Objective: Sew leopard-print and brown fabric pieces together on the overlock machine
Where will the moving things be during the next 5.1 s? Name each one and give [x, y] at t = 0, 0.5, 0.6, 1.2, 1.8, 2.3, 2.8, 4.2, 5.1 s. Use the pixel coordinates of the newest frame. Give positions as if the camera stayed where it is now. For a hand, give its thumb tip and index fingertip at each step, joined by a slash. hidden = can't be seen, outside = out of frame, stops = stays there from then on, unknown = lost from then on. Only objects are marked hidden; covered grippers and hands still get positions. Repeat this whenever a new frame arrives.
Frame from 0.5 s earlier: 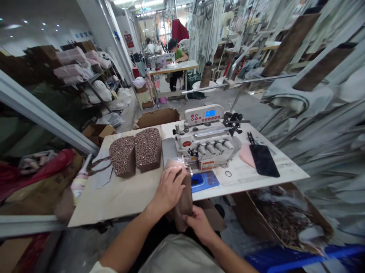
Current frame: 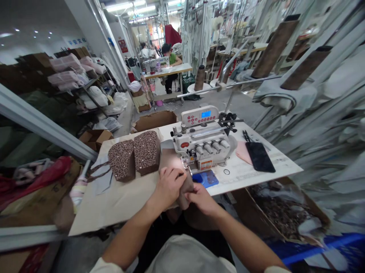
brown and leopard-print fabric pair: [178, 174] [175, 163] [174, 162] [171, 162] [172, 179] [192, 192] [213, 230] hidden hidden
leopard-print fabric piece: [121, 157] [121, 157] [121, 157] [121, 157] [121, 157] [121, 157] [121, 157] [121, 159] [137, 203]
left hand: [181, 181]/[187, 177] [180, 178]/[184, 177] [180, 178]/[184, 177] [183, 177]/[188, 175] [166, 183]/[163, 166] [208, 221]/[209, 190] [200, 246]/[206, 245] [118, 170]/[122, 170] [111, 212]/[119, 206]
right hand: [184, 197]/[184, 195] [182, 183]/[181, 187] [182, 183]/[183, 188] [188, 180]/[187, 182] [187, 181]/[187, 184] [191, 239]/[189, 238] [225, 222]/[226, 224] [181, 221]/[178, 224] [150, 213]/[154, 213]

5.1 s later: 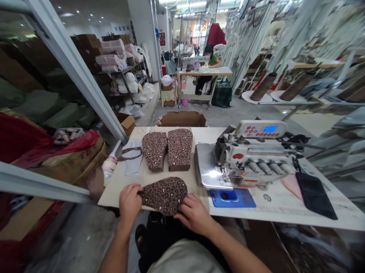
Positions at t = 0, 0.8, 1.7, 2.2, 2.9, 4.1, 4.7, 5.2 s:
leopard-print fabric piece: [164, 195] [173, 195] [162, 181] [163, 181] [167, 189] hidden hidden hidden
brown-backed leopard-print fabric piece: [180, 146] [181, 141] [164, 198] [165, 198] [168, 201] [211, 206] [218, 200] [211, 167]
left hand: [137, 194]/[145, 192] [178, 153]/[181, 154] [143, 194]/[146, 193] [145, 192]/[145, 189] [147, 192]/[142, 188] [213, 180]/[216, 176] [221, 189]/[228, 184] [222, 187]/[224, 186]
right hand: [177, 210]/[180, 211] [183, 210]/[182, 191] [184, 188]/[182, 180] [183, 185]/[183, 182] [189, 193]/[192, 199] [212, 231]/[207, 229] [223, 225]/[218, 227] [218, 191]/[215, 197]

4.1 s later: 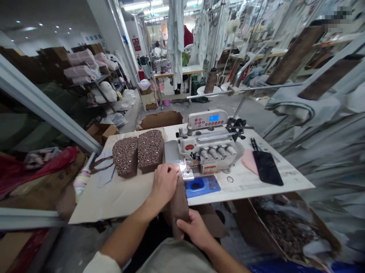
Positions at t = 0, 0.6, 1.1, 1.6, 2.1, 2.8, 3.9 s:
brown-backed leopard-print fabric piece: [179, 199] [184, 193] [176, 163] [175, 164] [173, 162] [172, 182] [205, 219]
left hand: [176, 175]/[179, 171] [182, 182]/[189, 176] [182, 179]/[186, 179] [185, 178]/[186, 178] [185, 176]/[188, 178] [167, 188]/[166, 173] [188, 224]/[193, 221]
right hand: [176, 223]/[176, 222] [183, 215]/[184, 218] [179, 185]/[180, 191] [184, 183]/[183, 186] [188, 183]/[188, 184] [187, 185]/[190, 188] [220, 225]/[224, 229]

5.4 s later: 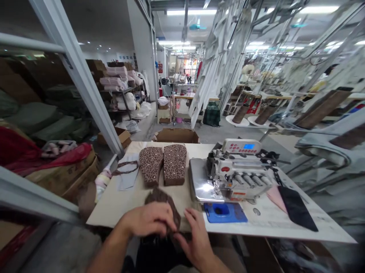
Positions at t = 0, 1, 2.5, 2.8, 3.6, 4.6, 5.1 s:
leopard-print fabric piece: [162, 204] [159, 192] [174, 211] [154, 200] hidden [172, 208] hidden
brown-backed leopard-print fabric piece: [175, 161] [175, 161] [175, 159] [177, 189] [161, 213] [171, 221] [206, 219]
left hand: [165, 225]/[168, 225] [138, 193]/[144, 191] [176, 168]/[177, 169] [178, 211]/[181, 218] [138, 205]/[141, 204] [153, 214]/[149, 212] [189, 187]/[190, 184]
right hand: [180, 233]/[179, 221] [175, 199]/[174, 202] [183, 221]/[181, 222] [183, 220]/[186, 195] [183, 207]/[182, 200] [191, 207]/[192, 212] [226, 227]/[224, 230]

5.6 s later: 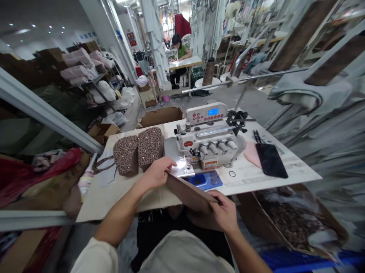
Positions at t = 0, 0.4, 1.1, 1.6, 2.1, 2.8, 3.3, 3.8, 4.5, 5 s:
brown-backed leopard-print fabric piece: [190, 195] [188, 194] [186, 195] [185, 200] [185, 189] [177, 160] [174, 161] [173, 157] [174, 183] [219, 193]
left hand: [163, 174]/[176, 170] [165, 183]/[160, 178] [169, 169]/[167, 165] [183, 183]/[192, 175] [184, 179]/[190, 171] [183, 177]/[187, 175] [187, 175]/[192, 173] [177, 168]/[183, 170] [168, 189]/[169, 176] [209, 215]/[216, 205]
right hand: [206, 198]/[204, 198] [208, 189]/[206, 193] [194, 210]/[194, 208] [181, 222]/[182, 226] [186, 212]/[187, 216] [182, 182]/[182, 186] [188, 180]/[188, 181] [191, 178]/[189, 180] [189, 192]/[188, 196] [217, 220]/[213, 206]

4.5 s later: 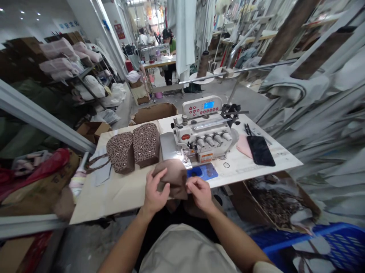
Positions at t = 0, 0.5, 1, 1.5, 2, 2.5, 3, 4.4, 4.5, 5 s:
brown-backed leopard-print fabric piece: [172, 177] [215, 184] [210, 204] [203, 205] [191, 205] hidden hidden hidden hidden hidden
leopard-print fabric piece: [120, 149] [120, 149] [120, 149] [120, 149] [120, 149] [117, 152] [126, 184] [114, 195] [124, 196] [125, 184]
brown-backed leopard-print fabric piece: [145, 142] [145, 142] [145, 142] [145, 142] [145, 142] [145, 142] [145, 142] [151, 188] [139, 229] [142, 195]
left hand: [167, 184]/[167, 171] [207, 205]/[213, 195] [192, 211]/[198, 207] [185, 216]/[191, 207] [164, 216]/[171, 207] [118, 160]/[121, 161] [109, 186]/[113, 179] [134, 214]/[140, 218] [119, 234]/[123, 235] [112, 200]/[118, 198]
right hand: [187, 185]/[187, 189] [214, 209]/[210, 196] [223, 209]/[226, 212] [218, 211]/[227, 224] [195, 208]/[194, 195] [184, 219]/[177, 219] [153, 184]/[142, 181] [158, 200]/[152, 186] [157, 213]/[148, 212] [156, 182]/[155, 172]

